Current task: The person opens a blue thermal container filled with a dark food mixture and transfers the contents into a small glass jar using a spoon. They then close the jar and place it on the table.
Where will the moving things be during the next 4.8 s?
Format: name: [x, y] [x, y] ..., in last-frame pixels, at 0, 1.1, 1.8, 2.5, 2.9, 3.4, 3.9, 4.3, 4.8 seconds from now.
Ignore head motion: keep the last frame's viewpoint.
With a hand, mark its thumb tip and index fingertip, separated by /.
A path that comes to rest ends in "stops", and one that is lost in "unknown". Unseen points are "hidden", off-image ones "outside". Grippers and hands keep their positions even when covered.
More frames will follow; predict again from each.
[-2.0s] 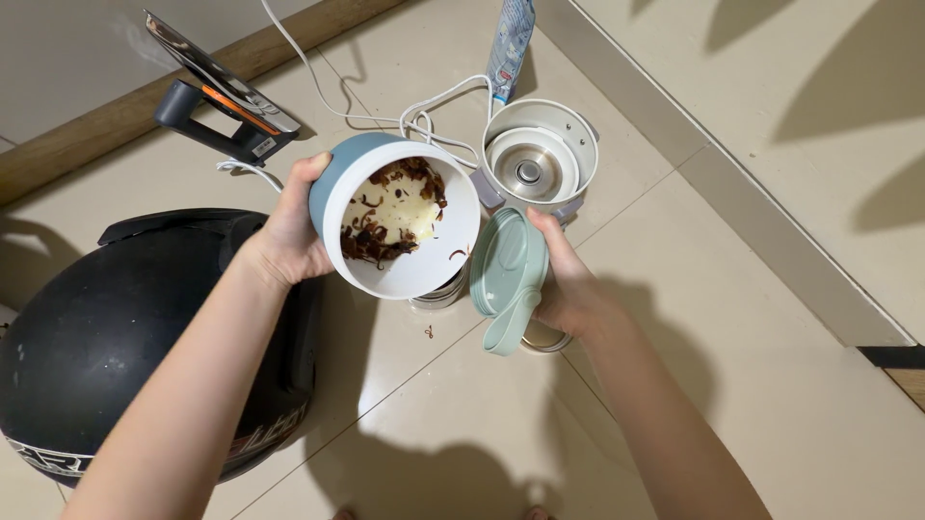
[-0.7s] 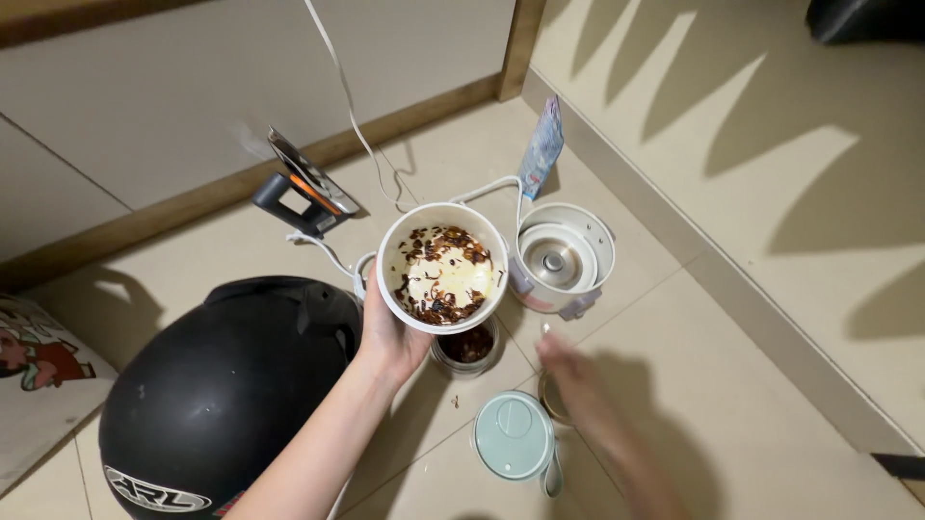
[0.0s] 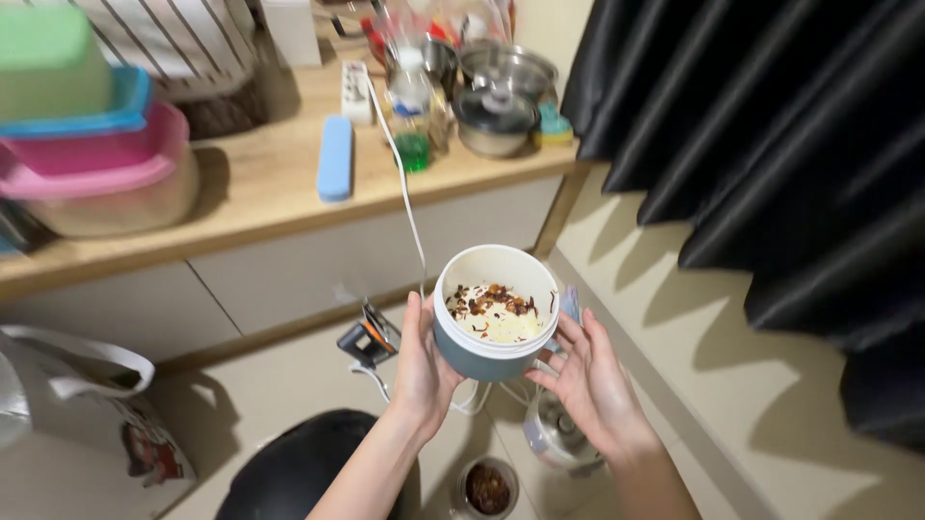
blue thermal container with white interior: [494, 313] [318, 29] [283, 58] [301, 101] [428, 304] [464, 441] [502, 456] [501, 469] [509, 480]
metal spoon: hidden [479, 92] [507, 82] [553, 66] [669, 281] [585, 453] [525, 468] [531, 508] [541, 506]
left hand: [413, 300]/[456, 289] [262, 10]/[272, 42] [232, 35]/[243, 69] [252, 94]/[251, 94] [385, 293]/[380, 270] [441, 422]/[438, 406] [486, 470]/[477, 413] [482, 465]/[483, 419] [492, 473]/[500, 426]
right hand: [586, 309]/[536, 304] [500, 134]/[501, 130] [499, 126]/[508, 128] [562, 67]/[561, 58] [701, 280]/[644, 280] [643, 453]/[602, 450] [541, 486]/[529, 467] outside/[535, 514] outside/[543, 515]

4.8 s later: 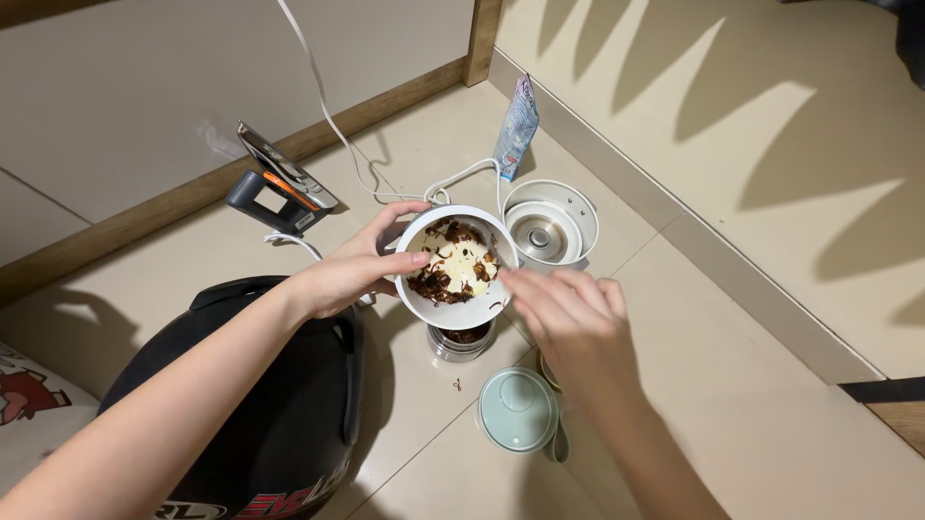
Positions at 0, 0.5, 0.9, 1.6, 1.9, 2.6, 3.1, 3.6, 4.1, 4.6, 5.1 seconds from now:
blue thermal container with white interior: [455, 267] [459, 266] [456, 272] [457, 265] [457, 269] [454, 256] [457, 245] [456, 251] [462, 255] [466, 262] [466, 263]
metal spoon: [500, 269] [476, 274] [495, 273] [490, 277] [471, 282] [492, 289] [485, 297] [484, 297] [477, 286] [466, 298] [493, 303]
left hand: [427, 258]/[430, 211] [426, 261]/[429, 210] [431, 267]/[429, 215] [435, 259]/[429, 212] [441, 263]/[435, 214] [439, 258]/[427, 203] [439, 258]/[428, 191] [423, 257]/[422, 194] [432, 270]/[430, 199] [444, 283]/[439, 205] [442, 281]/[443, 205]
right hand: [519, 317]/[505, 280] [491, 307]/[479, 276] [511, 313]/[499, 286] [517, 326]/[495, 298] [490, 326]/[475, 301] [497, 327]/[491, 291] [492, 342]/[488, 299] [496, 331]/[491, 295] [490, 325]/[483, 288] [483, 347]/[474, 310] [523, 324]/[508, 303]

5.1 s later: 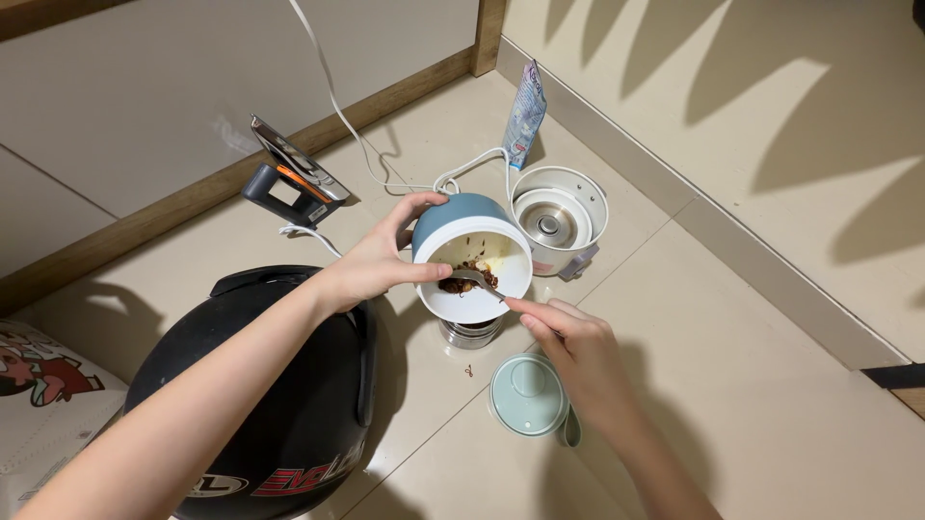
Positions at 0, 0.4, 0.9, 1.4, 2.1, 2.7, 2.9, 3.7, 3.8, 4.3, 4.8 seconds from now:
metal spoon: [499, 295] [488, 306] [518, 279] [512, 281] [453, 319] [467, 334] [486, 325] [506, 317] [502, 308] [472, 333] [510, 296]
left hand: [448, 275]/[447, 202] [450, 274]/[445, 199] [449, 281]/[447, 204] [455, 297]/[452, 221] [460, 305]/[451, 231] [452, 308]/[448, 235] [450, 302]/[446, 231] [441, 297]/[435, 225] [450, 300]/[438, 227] [454, 303]/[438, 230] [458, 302]/[442, 228]
right hand: [529, 314]/[514, 295] [508, 335]/[493, 312] [543, 311]/[527, 284] [530, 311]/[519, 286] [460, 356]/[452, 321] [477, 383]/[470, 346] [500, 361]/[490, 331] [531, 343]/[516, 321] [523, 342]/[510, 311] [489, 389]/[479, 334] [523, 313]/[517, 292]

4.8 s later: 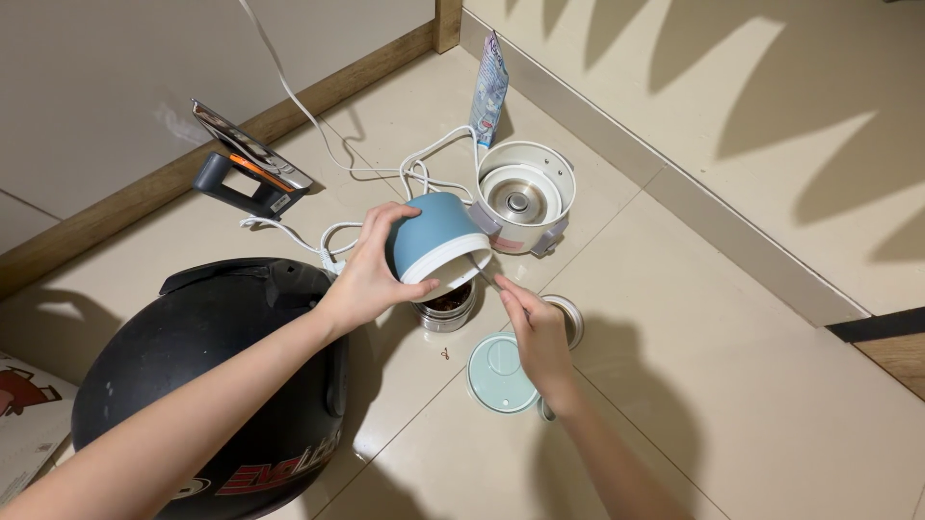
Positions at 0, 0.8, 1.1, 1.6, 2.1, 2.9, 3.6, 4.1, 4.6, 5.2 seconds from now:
blue thermal container with white interior: [438, 244] [432, 232] [429, 232] [415, 225] [394, 214] [376, 212] [383, 215] [415, 236] [421, 252] [435, 245]
mint green lid with strap: [504, 373] [504, 373] [504, 373] [504, 373] [504, 373] [504, 373] [504, 373] [504, 373] [504, 373] [502, 351]
metal spoon: [490, 280] [501, 302] [503, 295] [485, 322] [486, 313] [492, 247] [429, 197] [423, 200] [428, 217] [441, 213]
left hand: [436, 288]/[417, 211] [432, 275]/[404, 201] [429, 274]/[397, 200] [394, 229]/[366, 193] [366, 211]/[344, 191] [343, 206]/[323, 202] [336, 205]/[332, 207] [357, 214]/[372, 219] [372, 230]/[383, 234] [391, 231]/[387, 229]
right hand: [504, 296]/[498, 275] [521, 315]/[510, 305] [523, 310]/[518, 298] [494, 340]/[491, 314] [508, 339]/[499, 328] [530, 278]/[507, 262] [464, 206]/[451, 197] [449, 168]/[448, 179] [530, 279]/[529, 297] [535, 359]/[551, 339]

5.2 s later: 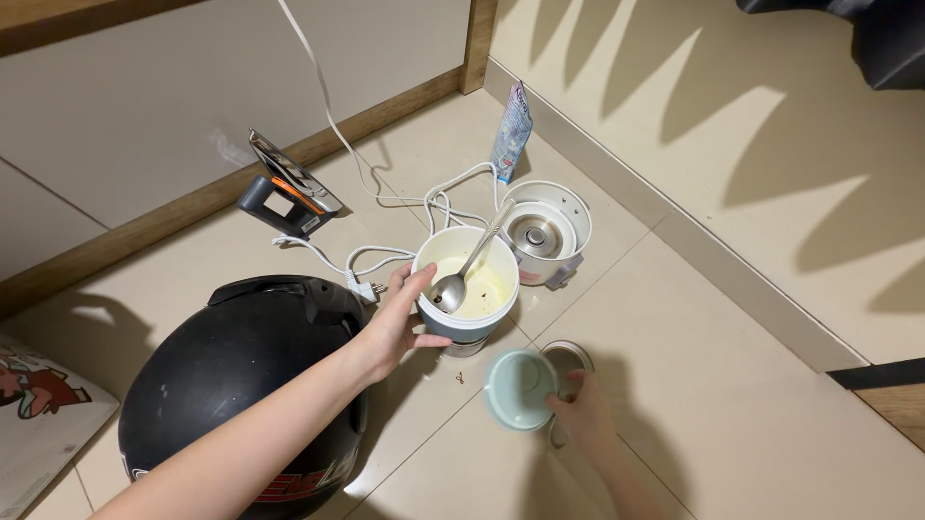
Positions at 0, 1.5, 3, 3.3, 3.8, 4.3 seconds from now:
blue thermal container with white interior: [465, 283] [476, 289] [625, 286] stops
mint green lid with strap: [522, 389] [486, 282] [632, 281] stops
metal spoon: [476, 254] [538, 213] [644, 249] stops
small glass jar: [465, 347] [465, 347] [465, 347] [465, 347] [467, 281] [512, 296]
gold jar lid with orange label: [567, 367] [567, 367] [567, 367] [567, 367] [523, 273] [532, 263]
left hand: [428, 270]/[420, 264] [442, 286]/[446, 249] [598, 292]/[574, 274] [513, 359]/[440, 347] [497, 306]/[431, 274] [541, 344]/[496, 260]
right hand: [553, 398]/[569, 379] [473, 336]/[498, 299] [669, 310]/[676, 306] [576, 361]/[591, 358] [535, 275]/[547, 260] [522, 301]/[522, 259]

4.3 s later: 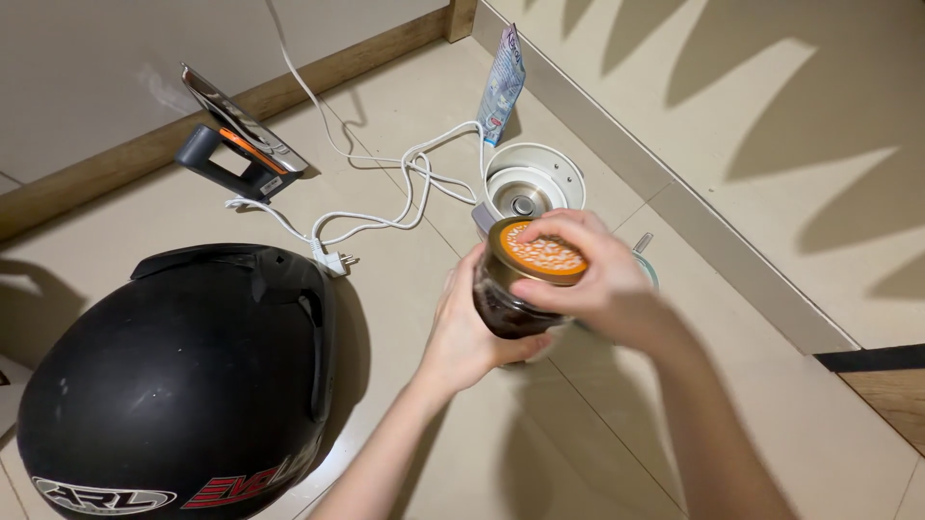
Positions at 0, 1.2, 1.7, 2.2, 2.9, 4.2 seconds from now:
small glass jar: [520, 293] [519, 62] hidden hidden hidden outside
gold jar lid with orange label: [542, 251] outside hidden hidden hidden outside
left hand: [543, 344]/[491, 245] [523, 181]/outside unknown
right hand: [523, 294]/[524, 244] [509, 50]/outside unknown

